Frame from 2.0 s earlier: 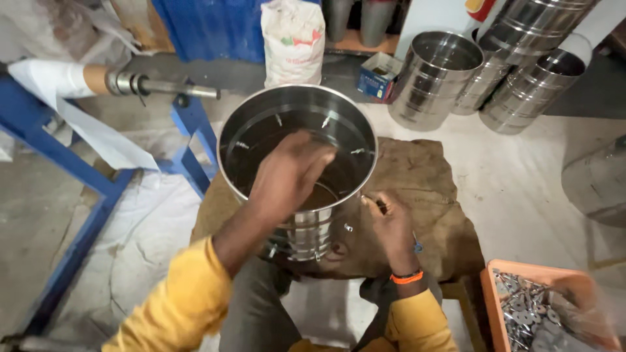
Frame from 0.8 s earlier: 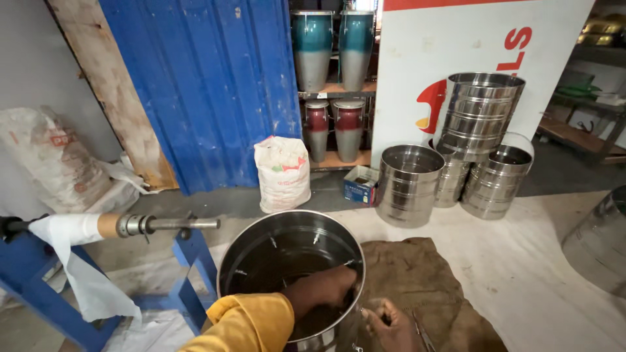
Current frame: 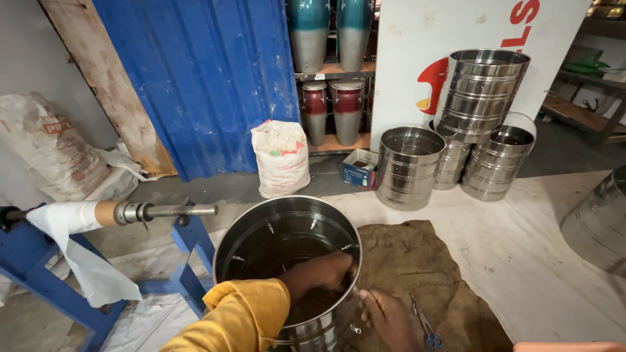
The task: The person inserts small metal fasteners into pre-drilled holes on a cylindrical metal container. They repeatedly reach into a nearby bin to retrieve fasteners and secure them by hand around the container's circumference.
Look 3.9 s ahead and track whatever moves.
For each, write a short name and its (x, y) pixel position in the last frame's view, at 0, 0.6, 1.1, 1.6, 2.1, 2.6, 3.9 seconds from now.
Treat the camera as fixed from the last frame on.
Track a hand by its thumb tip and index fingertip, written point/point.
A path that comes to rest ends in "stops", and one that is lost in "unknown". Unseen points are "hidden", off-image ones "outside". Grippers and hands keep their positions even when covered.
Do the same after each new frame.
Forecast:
left hand: (347, 293)/(353, 283) (348, 292)/(353, 283) (347, 295)/(353, 284) (346, 289)/(354, 283) (346, 293)/(352, 285) (345, 279)/(350, 278) (345, 289)/(351, 281)

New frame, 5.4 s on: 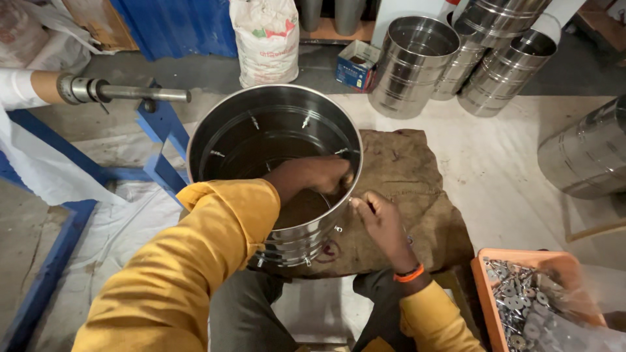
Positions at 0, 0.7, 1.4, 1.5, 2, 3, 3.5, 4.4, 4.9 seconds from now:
ribbed steel cylinder: (277, 174) (277, 174) (277, 174) (277, 174) (277, 174) (266, 182) (287, 171) stops
small metal eye bolt: (352, 200) (349, 199) (346, 198) (344, 195) (356, 151) stops
left hand: (338, 192)/(346, 187) (334, 190)/(343, 187) (334, 187)/(340, 183) (332, 187)/(339, 183) (306, 172)/(298, 162) (306, 229)/(283, 226) (272, 291)/(265, 281) (297, 313)/(300, 303) (302, 316)/(306, 308)
right hand: (355, 200)/(360, 209) (359, 208)/(352, 199) (343, 198)/(358, 201) (343, 196)/(358, 201) (374, 229)/(372, 224) (368, 274)/(367, 268) (512, 308)/(509, 301) (502, 280)/(507, 280) (485, 269)/(489, 262)

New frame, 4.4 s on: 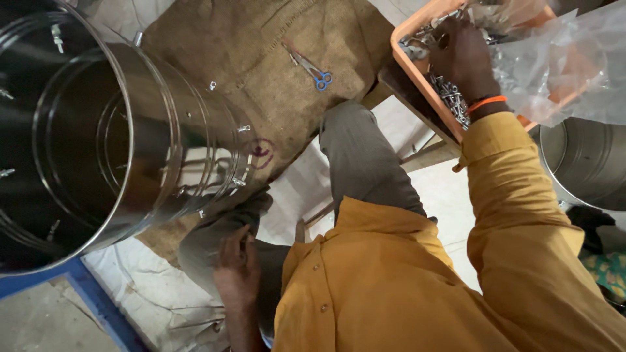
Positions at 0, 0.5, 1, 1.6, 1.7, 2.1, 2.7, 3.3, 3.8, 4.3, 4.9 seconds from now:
small metal eye bolt: hidden hidden hidden (299, 204) (295, 206) (292, 197) (286, 204) (279, 202) (262, 184) (244, 164) hidden
left hand: (248, 236)/(245, 227) (255, 235)/(253, 227) (275, 233)/(276, 230) (293, 219)/(289, 216) (287, 218)/(289, 219) (268, 216)/(271, 219) (274, 215)/(277, 214) (275, 205)/(274, 203) (291, 145)/(289, 135) (404, 95)/(425, 79) (433, 81)/(433, 67)
right hand: (429, 48)/(434, 43) (408, 48)/(410, 37) (437, 36)/(445, 32) (317, 197)/(318, 193) (306, 203)/(303, 197) (301, 198)/(295, 195) (300, 203)/(296, 194) (285, 198)/(286, 200) (271, 160)/(267, 156) (254, 157)/(249, 161) (269, 171)/(264, 170)

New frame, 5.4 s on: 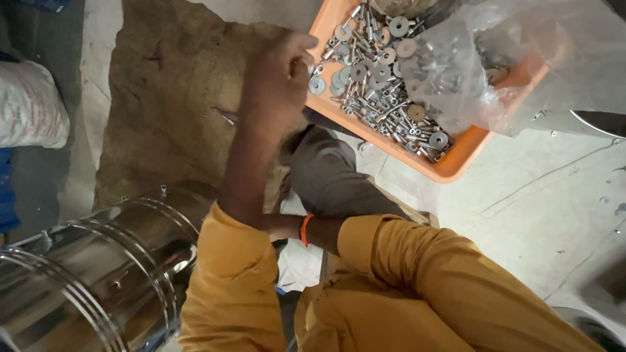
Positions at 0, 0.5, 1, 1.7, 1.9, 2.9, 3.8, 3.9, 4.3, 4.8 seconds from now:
left hand: (299, 65)/(312, 43) (330, 98)/(355, 85) (330, 71)/(333, 73) (328, 77)/(330, 71) (307, 164)/(306, 149) (68, 290)/(67, 280) (116, 267)/(110, 253) (114, 263)/(109, 251) (113, 265)/(116, 247) (117, 265)/(119, 247)
right hand: (247, 244)/(239, 234) (253, 237)/(249, 237) (254, 238)/(251, 238) (257, 240)/(255, 240) (248, 242)/(246, 242) (142, 258)/(136, 254) (132, 257)/(128, 253) (132, 258)/(128, 254) (132, 265)/(130, 261) (129, 265)/(128, 262)

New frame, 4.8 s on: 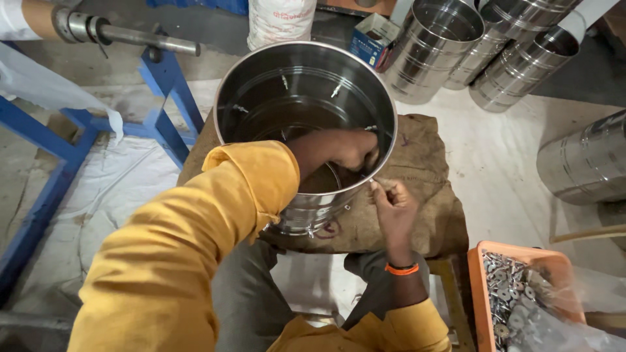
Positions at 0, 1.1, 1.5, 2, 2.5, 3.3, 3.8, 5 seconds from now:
left hand: (354, 168)/(367, 168) (357, 168)/(367, 165) (362, 166)/(373, 159) (366, 172)/(374, 166) (370, 172)/(375, 165) (377, 166)/(378, 161) (367, 167)/(374, 162) (363, 169)/(371, 163)
right hand: (376, 184)/(374, 182) (372, 180)/(365, 195) (374, 180)/(372, 188) stops

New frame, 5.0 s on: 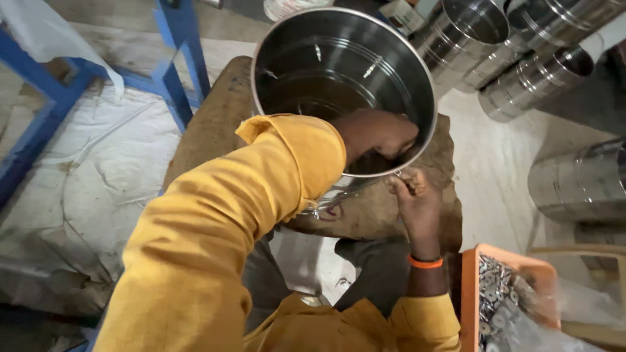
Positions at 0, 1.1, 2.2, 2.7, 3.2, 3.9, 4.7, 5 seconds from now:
ribbed steel cylinder: (340, 108) (340, 108) (340, 108) (340, 108) (340, 108) (340, 108) (389, 153) (428, 180)
right hand: (394, 178)/(395, 176) (394, 173)/(396, 179) (392, 180)/(401, 175) (389, 176)/(402, 187) (390, 172)/(390, 177) (394, 176)/(384, 187) (401, 257)/(397, 264) (486, 295)/(482, 294)

